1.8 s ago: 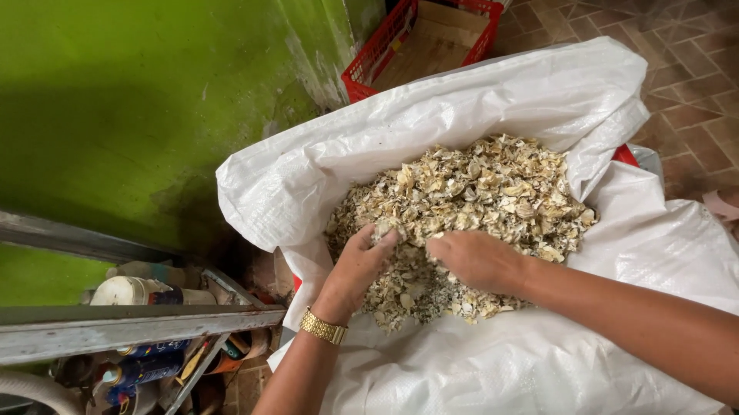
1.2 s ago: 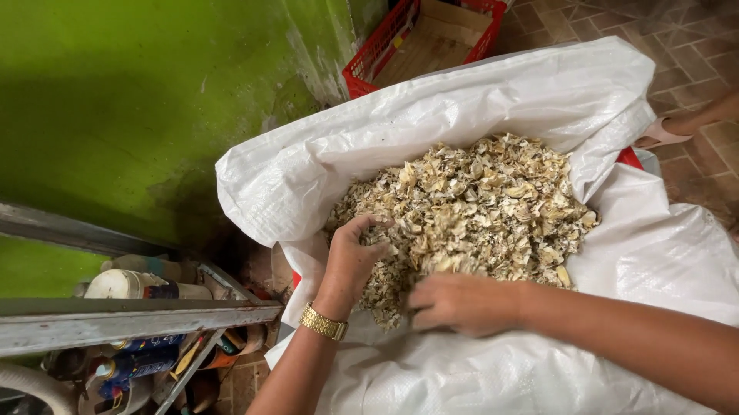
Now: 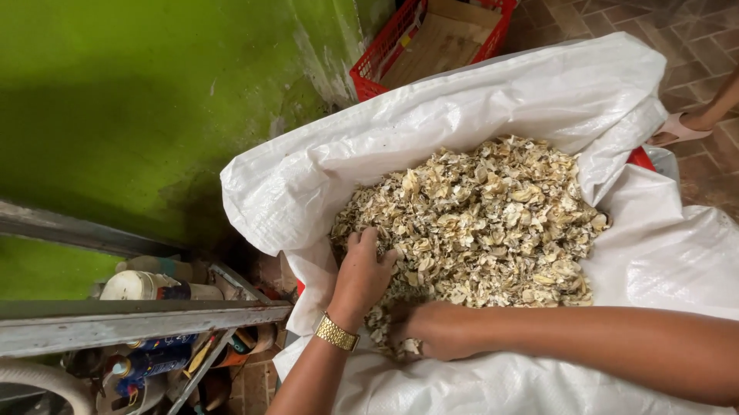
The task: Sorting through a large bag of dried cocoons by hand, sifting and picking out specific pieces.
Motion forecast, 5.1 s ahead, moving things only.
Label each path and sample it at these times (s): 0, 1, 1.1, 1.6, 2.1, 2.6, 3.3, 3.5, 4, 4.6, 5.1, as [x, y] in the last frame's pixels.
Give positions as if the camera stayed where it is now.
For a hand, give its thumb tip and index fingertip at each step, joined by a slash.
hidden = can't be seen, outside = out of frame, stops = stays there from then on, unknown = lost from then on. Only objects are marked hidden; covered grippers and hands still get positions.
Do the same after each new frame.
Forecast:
left hand: [391, 249]/[376, 235] [386, 246]/[380, 235] [386, 245]/[382, 235] [376, 238]/[375, 226] [377, 234]/[375, 223] [376, 237]/[377, 227] [385, 243]/[384, 231] [382, 239]/[381, 230] [385, 241]/[383, 233] [386, 240]/[384, 234] [373, 213]/[351, 196]
right hand: [414, 347]/[407, 349] [438, 321]/[436, 323] [419, 330]/[438, 331] [393, 318]/[391, 297] [394, 313]/[399, 303] [389, 272]/[396, 248] [422, 327]/[392, 339] [416, 302]/[399, 297] [408, 269]/[426, 281] [407, 255]/[396, 239] [441, 190]/[460, 173]

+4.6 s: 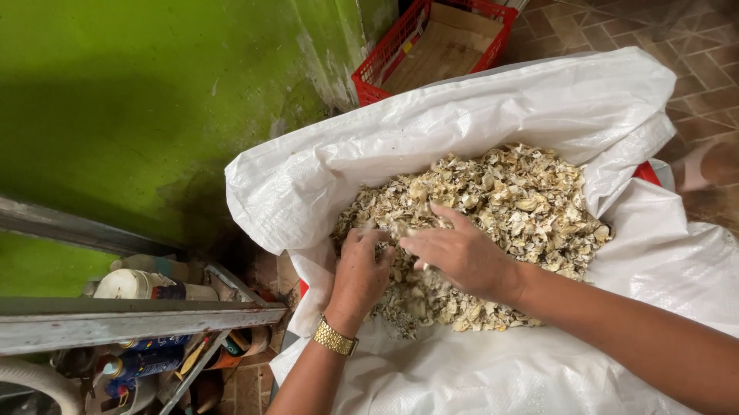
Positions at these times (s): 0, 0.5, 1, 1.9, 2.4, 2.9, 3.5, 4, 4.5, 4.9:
pile of dried cocoons: [473, 226] [466, 242] [476, 239] [465, 252] [465, 248] [466, 248] [473, 254] [465, 251] [470, 243] [462, 255]
left hand: [390, 244]/[389, 239] [378, 217]/[356, 199] [414, 199]/[383, 194] [402, 214]/[383, 196] [397, 216]/[379, 180] [383, 201]/[393, 220] [414, 222]/[419, 208] [414, 240]/[423, 245] [394, 224]/[397, 237] [402, 212]/[381, 235]
right hand: [413, 261]/[402, 244] [449, 196]/[467, 179] [404, 219]/[440, 191] [429, 216]/[449, 197] [494, 218]/[449, 193] [479, 203]/[467, 189] [514, 182]/[516, 166] [494, 240]/[502, 202] [464, 304]/[435, 277] [478, 252]/[439, 236]

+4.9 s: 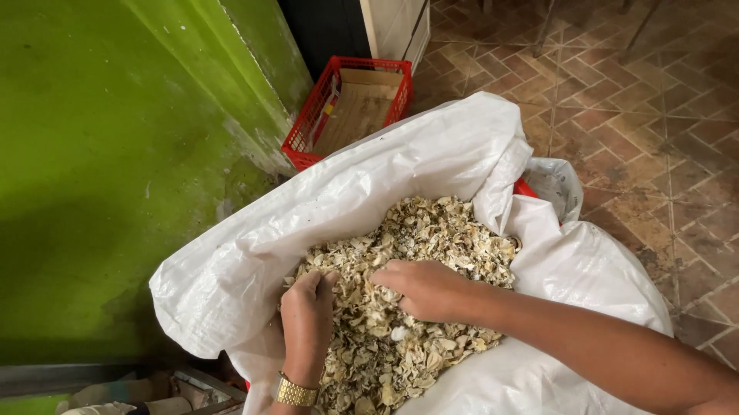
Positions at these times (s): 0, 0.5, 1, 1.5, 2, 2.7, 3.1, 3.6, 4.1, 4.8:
pile of dried cocoons: [398, 300] [395, 300] [398, 303] [408, 333] [415, 327] [399, 301] [396, 298] [408, 310] [407, 314] [402, 322]
left hand: [336, 274]/[319, 303] [353, 268]/[338, 294] [339, 253]/[340, 253] [347, 243]/[351, 241] [429, 273]/[401, 235] [380, 239]/[354, 235] [370, 241]/[371, 224] [373, 228]/[385, 234] [366, 246]/[350, 216] [351, 240]/[359, 241]
right hand: [411, 294]/[374, 287] [395, 272]/[391, 257] [402, 254]/[417, 228] [374, 293]/[382, 249] [427, 234]/[440, 210] [384, 236]/[390, 226] [370, 244]/[377, 230] [381, 232]/[385, 244] [382, 248]/[368, 227] [390, 240]/[375, 240]

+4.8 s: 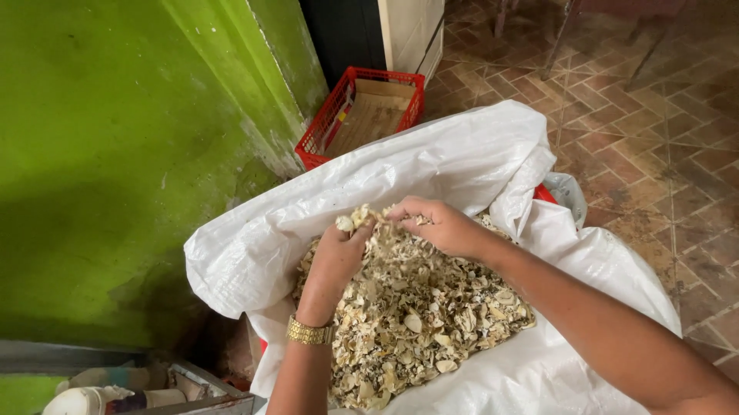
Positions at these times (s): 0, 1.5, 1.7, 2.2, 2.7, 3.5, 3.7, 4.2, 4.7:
left hand: [364, 228]/[371, 231] [366, 252]/[371, 253] [371, 246]/[376, 253] [453, 308]/[436, 294] [419, 251]/[414, 239] [397, 238]/[401, 235] [400, 241]/[406, 233] [405, 237]/[408, 236] [411, 237]/[412, 222]
right hand: [404, 225]/[389, 225] [406, 251]/[397, 224] [437, 236]/[450, 223] [458, 241]/[461, 258] [405, 241]/[398, 243] [408, 227]/[399, 238] [412, 230]/[411, 238] [408, 221]/[405, 248] [409, 219]/[401, 237]

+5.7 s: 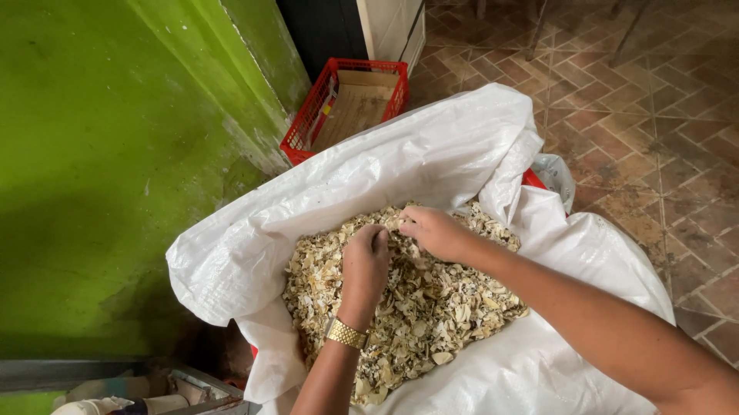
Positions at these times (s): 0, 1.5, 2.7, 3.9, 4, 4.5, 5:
left hand: [385, 236]/[393, 242] [401, 247]/[389, 245] [379, 229]/[394, 235] [388, 225]/[408, 228] [387, 226]/[407, 232] [378, 223]/[388, 245] [371, 222]/[378, 220]
right hand: [402, 227]/[402, 227] [395, 222]/[391, 236] [383, 241]/[374, 220] [387, 228]/[386, 228] [394, 223]/[385, 223] [443, 222]/[445, 220] [457, 291]/[463, 271]

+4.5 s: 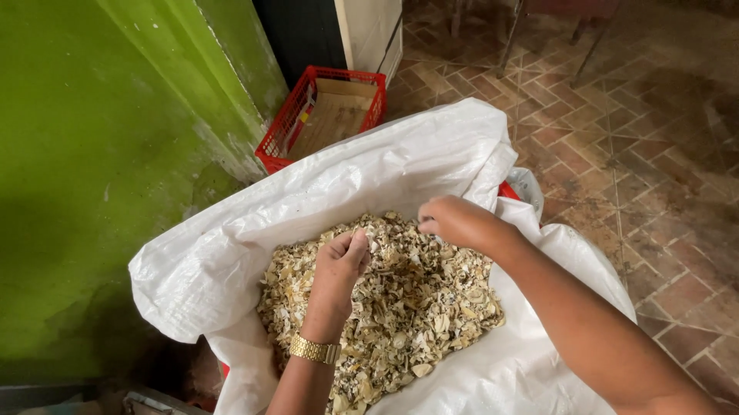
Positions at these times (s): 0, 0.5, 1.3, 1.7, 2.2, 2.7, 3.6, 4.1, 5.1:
left hand: [360, 233]/[370, 255] [354, 231]/[360, 230] [310, 218]/[345, 237] [334, 239]/[342, 233] [366, 267]/[368, 252] [376, 291]/[370, 285] [331, 252]/[334, 272] [343, 276]/[337, 264] [366, 258]/[379, 267]
right hand: [424, 232]/[425, 230] [436, 301]/[442, 281] [438, 274]/[433, 259] [425, 272]/[394, 254] [399, 254]/[397, 267] [381, 281]/[375, 277] [404, 361]/[368, 307] [408, 283]/[376, 263] [377, 246]/[384, 259]

